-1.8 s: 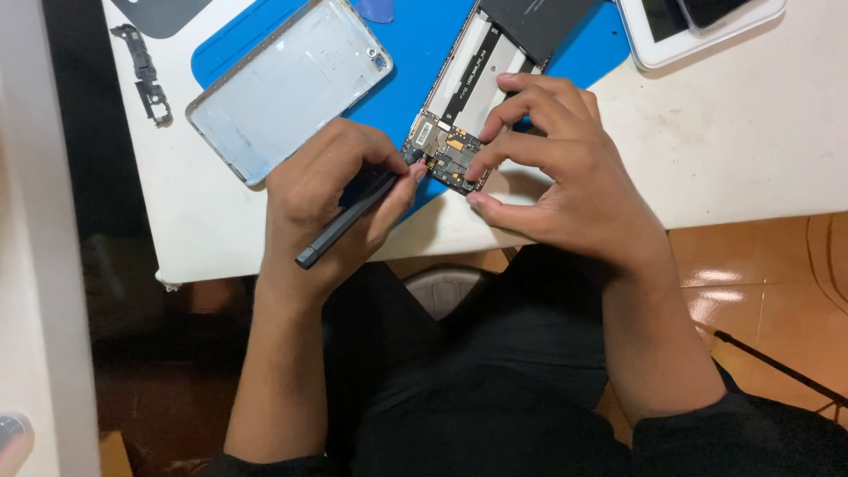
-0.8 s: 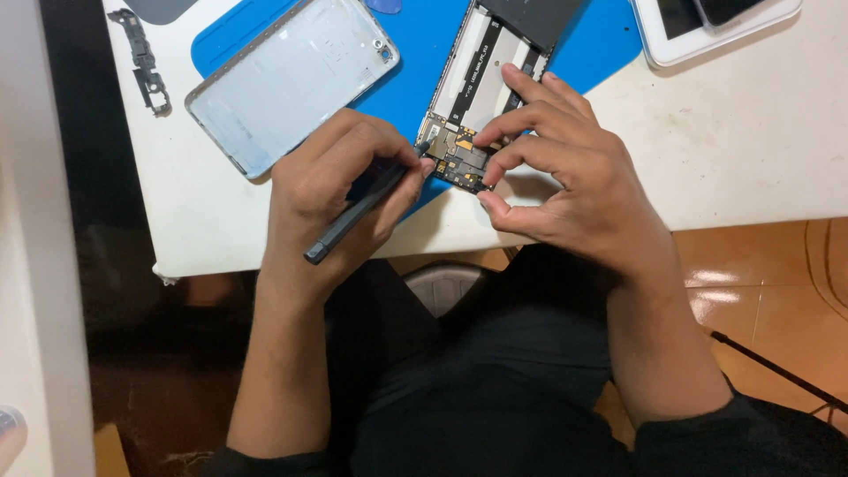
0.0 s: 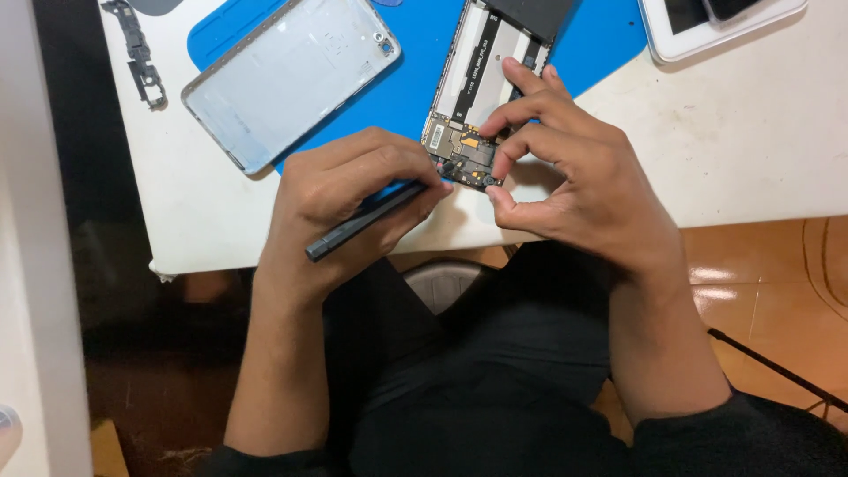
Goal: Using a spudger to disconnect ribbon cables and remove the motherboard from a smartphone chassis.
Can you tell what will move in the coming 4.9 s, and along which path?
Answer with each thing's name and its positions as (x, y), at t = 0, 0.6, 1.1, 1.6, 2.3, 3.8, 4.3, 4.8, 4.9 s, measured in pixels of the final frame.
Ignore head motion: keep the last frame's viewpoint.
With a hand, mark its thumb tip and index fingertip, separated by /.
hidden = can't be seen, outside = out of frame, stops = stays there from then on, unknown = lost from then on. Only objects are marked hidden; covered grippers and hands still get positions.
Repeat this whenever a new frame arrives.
black precision screwdriver: (374, 216) (375, 212) (375, 212) (357, 201) (368, 129) (484, 146) (467, 164) (487, 174) (484, 154)
opened smartphone chassis with motherboard: (484, 90) (482, 92) (482, 92) (476, 85) (475, 79) (467, 114) (504, 149) (501, 123) (504, 126)
left hand: (446, 188)/(437, 186) (442, 183)/(434, 181) (447, 184)/(433, 177) (450, 181)/(420, 172) (441, 163)/(399, 122) (479, 182)/(484, 178) (468, 184)/(477, 173) (480, 183)/(484, 173) (473, 180)/(476, 180)
right hand: (490, 187)/(506, 183) (496, 169)/(483, 162) (515, 166)/(479, 160) (489, 181)/(479, 175) (473, 185)/(460, 158) (481, 149)/(495, 109) (437, 209)/(427, 137) (503, 160)/(469, 162) (439, 181)/(468, 151)

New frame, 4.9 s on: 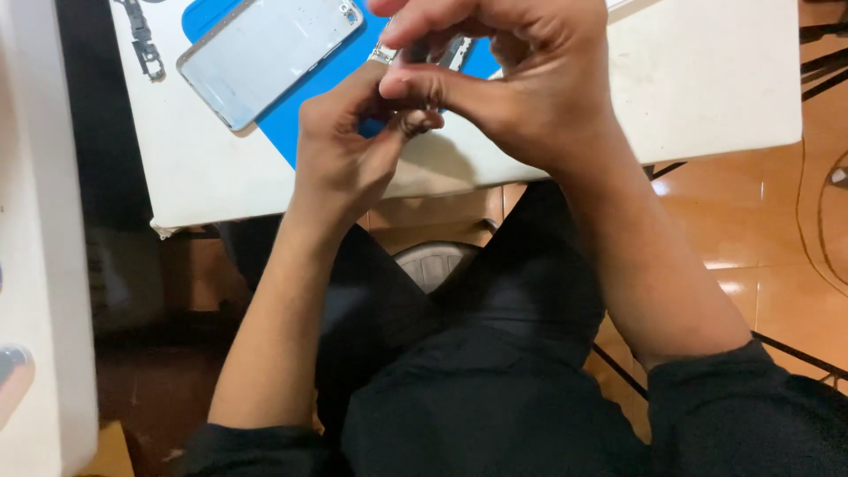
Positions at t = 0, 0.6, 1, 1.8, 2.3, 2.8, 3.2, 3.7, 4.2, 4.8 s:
black precision screwdriver: (421, 66) (409, 66) (406, 65) (319, 36) (320, 43) (289, 38) (314, 90) (371, 190) (378, 191) (380, 196)
opened smartphone chassis with motherboard: (444, 53) (441, 49) (439, 49) (428, 42) (429, 35) (417, 41) stops
left hand: (423, 107)/(424, 103) (441, 120)/(417, 79) (428, 115)/(421, 83) (368, 62)/(365, 34) (364, 65)/(362, 35) (331, 54)/(327, 23) (361, 75)/(326, 69) (399, 150)/(371, 178) (405, 157)/(378, 186) (404, 165)/(378, 189)
right hand: (380, 81)/(396, 45) (401, 75)/(371, 50) (396, 75)/(370, 55) (433, 126)/(427, 80) (412, 114)/(411, 112) unknown

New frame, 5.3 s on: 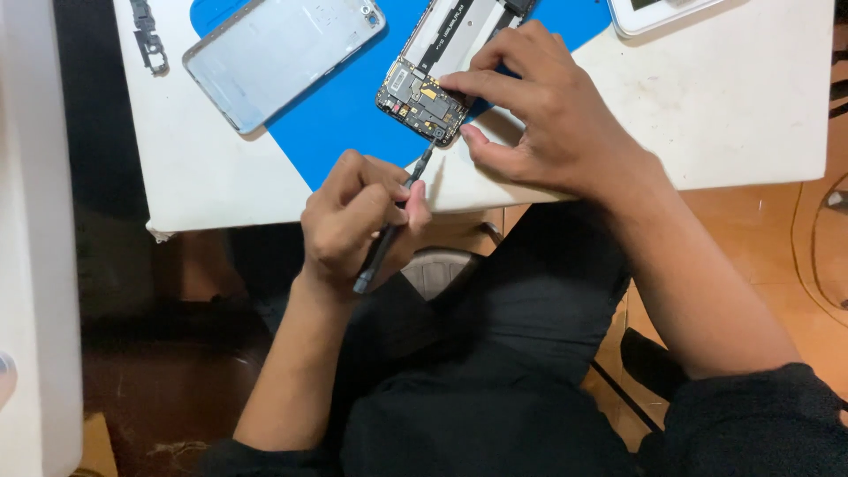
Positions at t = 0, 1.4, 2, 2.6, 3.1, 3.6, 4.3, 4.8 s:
black precision screwdriver: (392, 224) (386, 163) (358, 183) (419, 170) stops
opened smartphone chassis with motherboard: (448, 60) (456, 71) (490, 97) (496, 95) (493, 93) stops
flat black phone battery: (521, 5) outside (585, 161) (601, 138) (599, 138) (596, 134) (596, 138) (605, 134)
left hand: (422, 186)/(392, 223) (422, 144)/(420, 135) (366, 155)/(388, 131) (433, 160)/(458, 133) (439, 164)/(465, 139) (435, 162)/(460, 145) stops
right hand: (463, 119)/(444, 78) (469, 131)/(437, 30) (479, 94)/(487, 25) (564, 174)/(556, 101) (563, 168)/(545, 127) (563, 155)/(540, 131) (567, 171)/(552, 126) (576, 171)/(564, 122)

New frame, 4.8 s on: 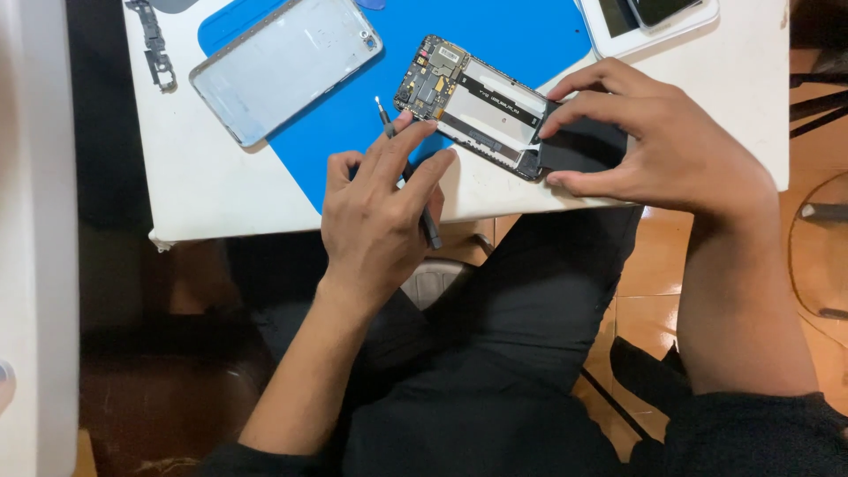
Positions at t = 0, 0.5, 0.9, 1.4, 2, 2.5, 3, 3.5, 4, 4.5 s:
black precision screwdriver: (411, 178) (411, 177) (410, 178) (407, 171) (501, 158) (503, 157) (498, 155) stops
left hand: (424, 168)/(447, 157) (426, 167)/(448, 155) (427, 169)/(446, 157) (443, 153)/(456, 141) (536, 144)/(530, 149) (532, 142)/(526, 140) (532, 143)/(538, 131) (535, 145)/(536, 142) (535, 155)/(526, 155) (528, 167)/(517, 163)
right hand: (558, 181)/(546, 137) (555, 176)/(534, 144) (551, 172)/(537, 146) (566, 167)/(561, 133) (557, 172)/(559, 140) (560, 173)/(563, 151) (566, 169)/(568, 148) (553, 168)/(562, 145) stops

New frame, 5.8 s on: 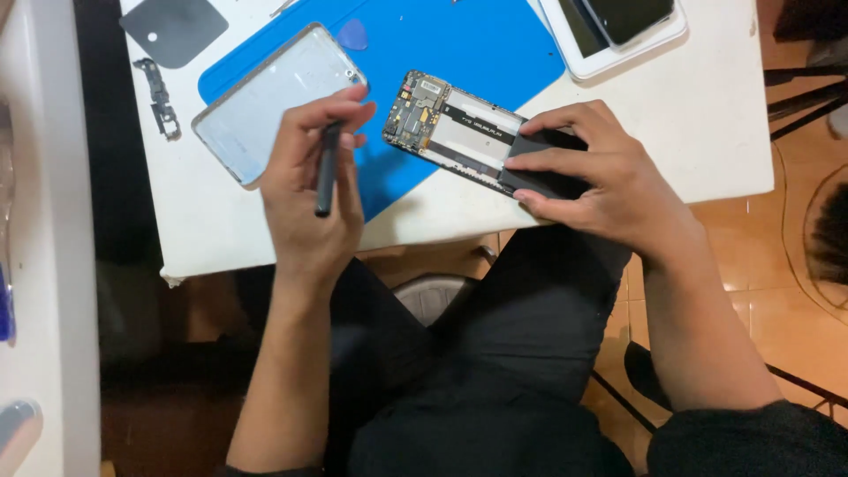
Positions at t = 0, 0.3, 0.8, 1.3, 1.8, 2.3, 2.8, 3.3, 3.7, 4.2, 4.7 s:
black precision screwdriver: (327, 162) (268, 119) (308, 122) (312, 130) (212, 127) (181, 117) (270, 123) (286, 146) (331, 252) (338, 251) (345, 252)
opened smartphone chassis with motherboard: (464, 135) (460, 133) (453, 148) (449, 146) (436, 144) (431, 136) (432, 137) stops
left hand: (356, 136)/(361, 111) (322, 123)/(292, 117) (357, 136)/(312, 107) (357, 145)/(323, 112) (269, 124)/(210, 102) (200, 108)/(86, 110) (324, 132)/(179, 98) (341, 150)/(257, 109) (370, 208)/(339, 251) (369, 206)/(347, 243) (378, 189)/(367, 208)
right hand: (521, 195)/(508, 164) (500, 200)/(496, 136) (448, 195)/(434, 147) (407, 190)/(399, 167) (401, 194)/(399, 181) (394, 185)/(401, 177) (398, 185)/(403, 174) (394, 188)/(396, 168) (395, 191)/(378, 154) (394, 185)/(378, 157) (392, 184)/(376, 156)

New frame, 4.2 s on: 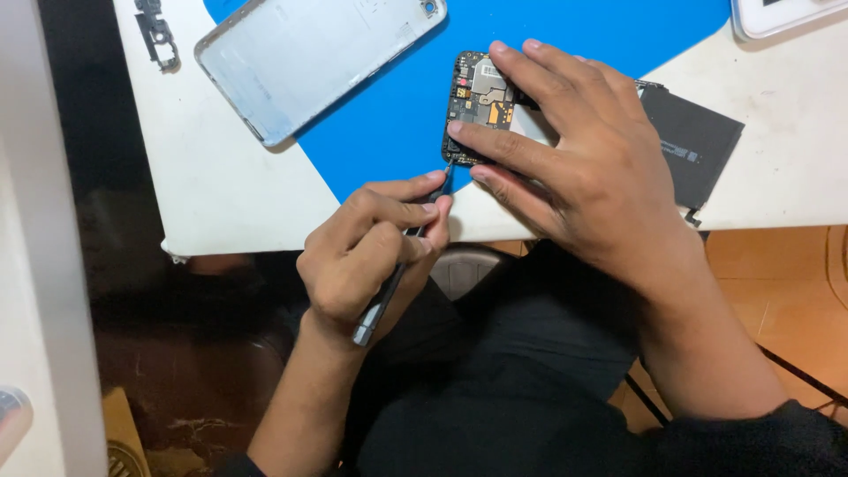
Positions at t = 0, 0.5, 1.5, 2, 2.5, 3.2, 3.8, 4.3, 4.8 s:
black precision screwdriver: (401, 262) (411, 264) (417, 265) (426, 262) (409, 272) (432, 279) (426, 273) (428, 276) (334, 185)
left hand: (447, 205)/(414, 253) (462, 182)/(444, 207) (466, 188)/(446, 211) (467, 194)/(458, 196) (465, 199)/(445, 220) (464, 206)/(461, 204) (466, 198)/(448, 222) (466, 205)/(454, 207) (465, 161)/(419, 139)
right hand: (472, 168)/(457, 128) (470, 167)/(455, 128) (468, 164)/(482, 77) (468, 170)/(483, 78) (467, 171)/(483, 92) (471, 171)/(465, 107) (469, 169)/(483, 77) (469, 169)/(497, 80) (469, 171)/(487, 113)

